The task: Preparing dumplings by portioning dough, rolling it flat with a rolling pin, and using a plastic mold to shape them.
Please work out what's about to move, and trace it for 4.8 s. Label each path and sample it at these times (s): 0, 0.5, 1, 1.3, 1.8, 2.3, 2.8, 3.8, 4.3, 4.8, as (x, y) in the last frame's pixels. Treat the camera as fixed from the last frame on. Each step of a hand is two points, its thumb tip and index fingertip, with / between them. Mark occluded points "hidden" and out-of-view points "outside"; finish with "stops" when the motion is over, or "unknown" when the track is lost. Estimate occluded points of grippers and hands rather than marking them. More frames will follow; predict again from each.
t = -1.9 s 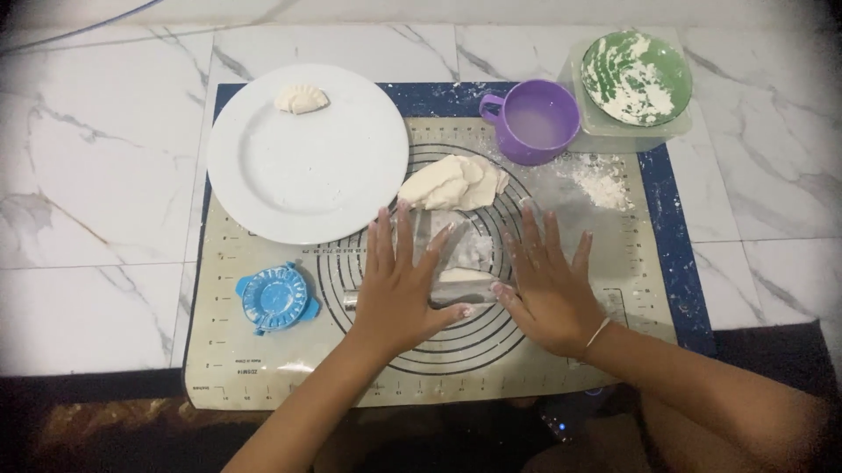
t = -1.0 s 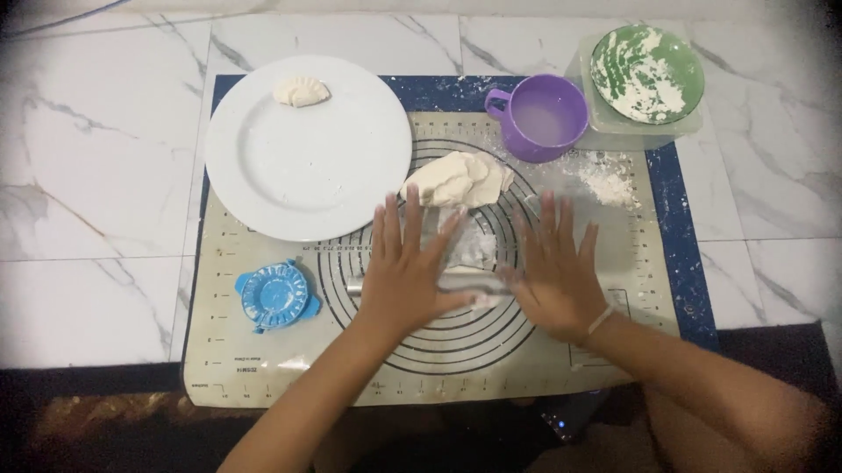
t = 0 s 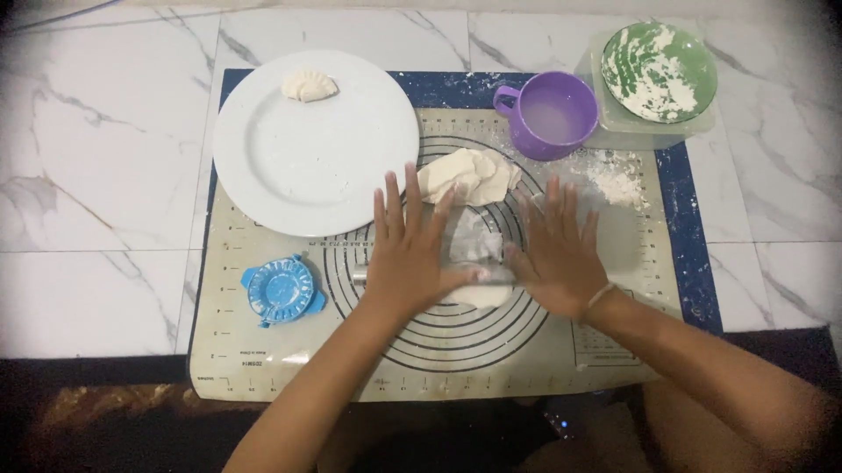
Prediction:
metal rolling pin: (471, 273) (475, 275) (474, 303) (474, 266) (470, 300) (473, 280) (474, 267) (473, 268) (476, 299) (475, 267)
left hand: (490, 277)/(453, 185) (495, 282)/(457, 182) (488, 348)/(456, 238) (488, 253)/(442, 167) (483, 333)/(449, 228) (494, 297)/(456, 195) (489, 255)/(443, 167) (491, 253)/(443, 165) (499, 342)/(460, 235) (493, 251)/(449, 166)
right hand: (511, 243)/(522, 191) (520, 239)/(526, 182) (516, 290)/(519, 237) (518, 221)/(523, 170) (521, 277)/(519, 226) (515, 247)/(529, 194) (514, 215)/(529, 167) (523, 213)/(526, 165) (521, 280)/(528, 221) (510, 222)/(516, 180)

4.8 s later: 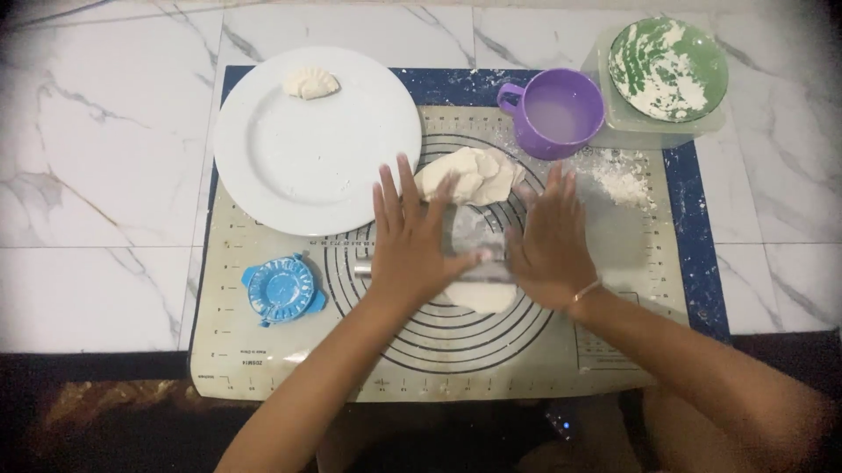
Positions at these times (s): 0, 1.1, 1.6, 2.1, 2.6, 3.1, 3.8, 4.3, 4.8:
metal rolling pin: (476, 271) (473, 293) (473, 300) (474, 272) (472, 301) (474, 282) (472, 269) (472, 299) (472, 294)
left hand: (495, 255)/(450, 168) (485, 300)/(448, 212) (492, 324)/(454, 229) (490, 244)/(441, 168) (489, 316)/(445, 222) (486, 266)/(440, 186) (482, 231)/(422, 151) (470, 307)/(431, 218) (484, 320)/(451, 217)
right hand: (512, 225)/(519, 183) (507, 278)/(505, 232) (511, 286)/(512, 242) (521, 227)/(531, 185) (518, 276)/(521, 230) (521, 244)/(535, 196) (526, 221)/(531, 180) (511, 288)/(509, 249) (507, 284)/(515, 238)

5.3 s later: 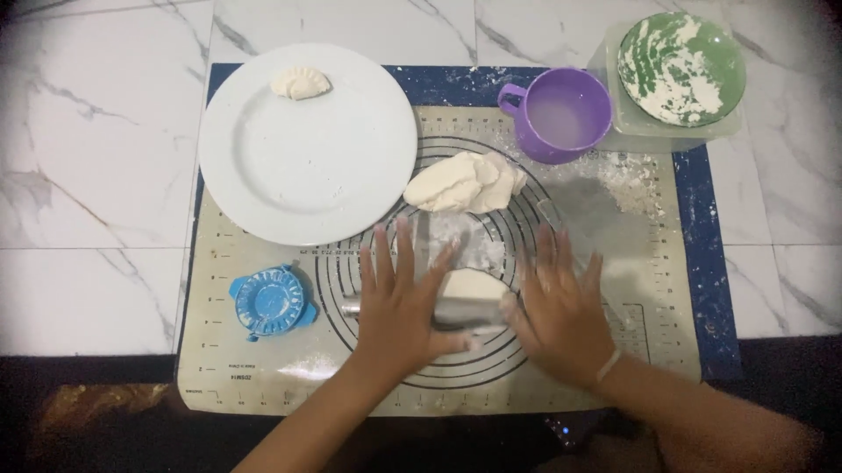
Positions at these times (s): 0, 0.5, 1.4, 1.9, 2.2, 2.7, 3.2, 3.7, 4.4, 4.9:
metal rolling pin: (470, 311) (469, 303) (471, 306) (472, 291) (470, 299) (472, 272) (469, 309) (469, 297) (472, 260) (473, 268)
left hand: (477, 348)/(453, 240) (475, 322)/(438, 218) (472, 324)/(426, 216) (475, 288)/(432, 193) (472, 307)/(428, 207) (464, 237)/(409, 152) (468, 331)/(429, 226) (412, 312)/(419, 285) (417, 282)/(430, 256) (415, 301)/(429, 265)
right hand: (508, 300)/(521, 242) (510, 282)/(519, 230) (525, 277)/(528, 224) (525, 254)/(542, 195) (522, 273)/(530, 225) (518, 224)/(528, 172) (513, 298)/(512, 258) (526, 303)/(522, 284) (533, 269)/(514, 245) (533, 276)/(528, 257)

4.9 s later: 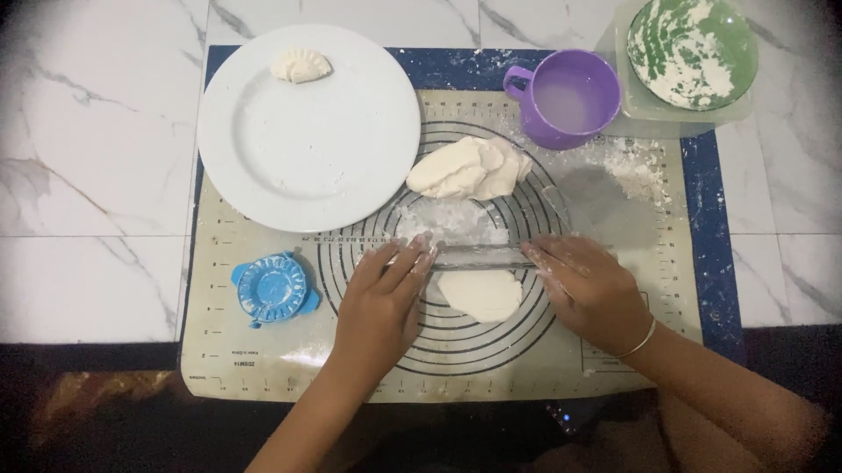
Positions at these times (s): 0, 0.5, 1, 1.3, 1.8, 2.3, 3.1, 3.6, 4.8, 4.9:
metal rolling pin: (476, 258) (476, 265) (477, 257) (478, 254) (481, 260) (481, 256) (479, 264) (482, 272) (480, 312) (482, 304)
left hand: (417, 291)/(432, 255) (418, 293)/(431, 262) (434, 280)/(426, 248) (460, 235)/(447, 224) (462, 247)/(458, 195) (468, 236)/(443, 174) (474, 244)/(446, 177) (479, 263)/(453, 191) (489, 364)/(452, 276) (492, 345)/(453, 258)
right hand: (537, 265)/(532, 246) (543, 274)/(531, 248) (534, 271)/(523, 242) (523, 246)/(523, 237) (515, 230)/(527, 192) (513, 223)/(526, 169) (508, 232)/(520, 180) (511, 250)/(524, 198) (506, 386)/(518, 283) (504, 360)/(521, 263)

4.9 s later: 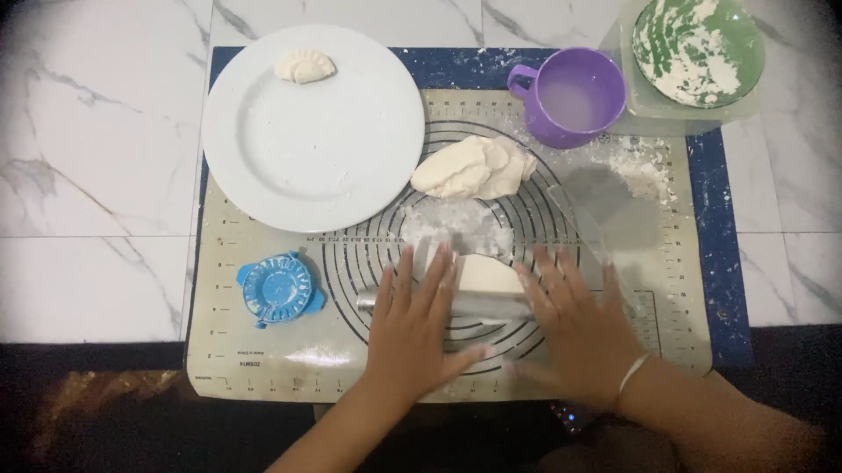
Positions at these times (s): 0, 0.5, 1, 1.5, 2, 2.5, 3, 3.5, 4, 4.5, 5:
metal rolling pin: (484, 305) (483, 305) (480, 261) (487, 229) (489, 221) stops
left hand: (495, 346)/(456, 259) (493, 352)/(452, 265) (474, 335)/(470, 292) (507, 325)/(510, 266) (506, 331)/(492, 250) (504, 322)/(493, 255) (507, 320)/(494, 255) stops
right hand: (507, 361)/(524, 263) (520, 367)/(527, 273) (545, 282)/(544, 260) (536, 243)/(539, 213) (521, 314)/(515, 253) (520, 315)/(516, 270) (526, 287)/(521, 273) (524, 277)/(524, 265) (523, 277)/(525, 253) (536, 267)/(542, 260) (521, 275)/(530, 257)

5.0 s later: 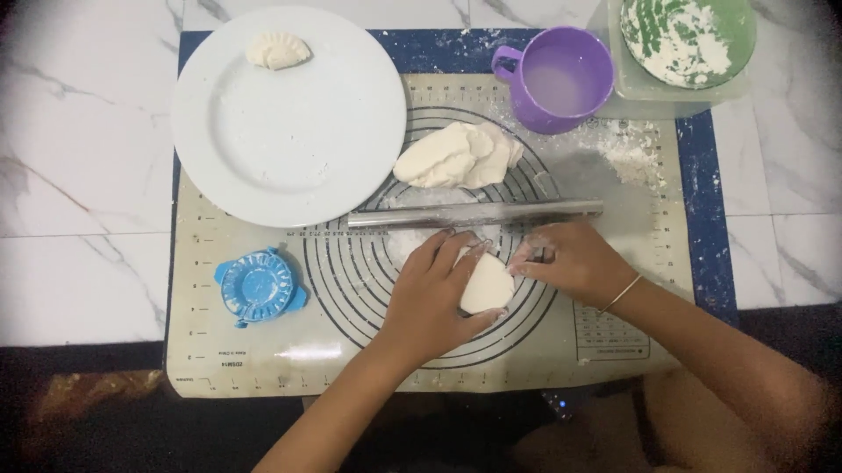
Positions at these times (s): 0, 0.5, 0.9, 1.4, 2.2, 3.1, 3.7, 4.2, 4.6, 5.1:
metal rolling pin: (476, 214) (476, 214) (476, 214) (476, 214) (476, 214) (476, 261) (474, 283) (474, 256) (471, 286) (472, 270)
left hand: (498, 313)/(483, 246) (500, 313)/(484, 248) (500, 316)/(485, 248) (504, 315)/(484, 247) (550, 318)/(547, 258) (431, 281)/(432, 249) (452, 310)/(420, 239) (450, 251)/(412, 187) (451, 312)/(413, 237) (454, 291)/(412, 215)
right hand: (511, 271)/(521, 252) (514, 265)/(520, 245) (524, 263)/(530, 256) (523, 283)/(525, 269) (585, 238)/(586, 227) (539, 272)/(531, 243) (509, 293)/(527, 237) (504, 240)/(533, 164) (498, 306)/(518, 224) (499, 270)/(525, 192)

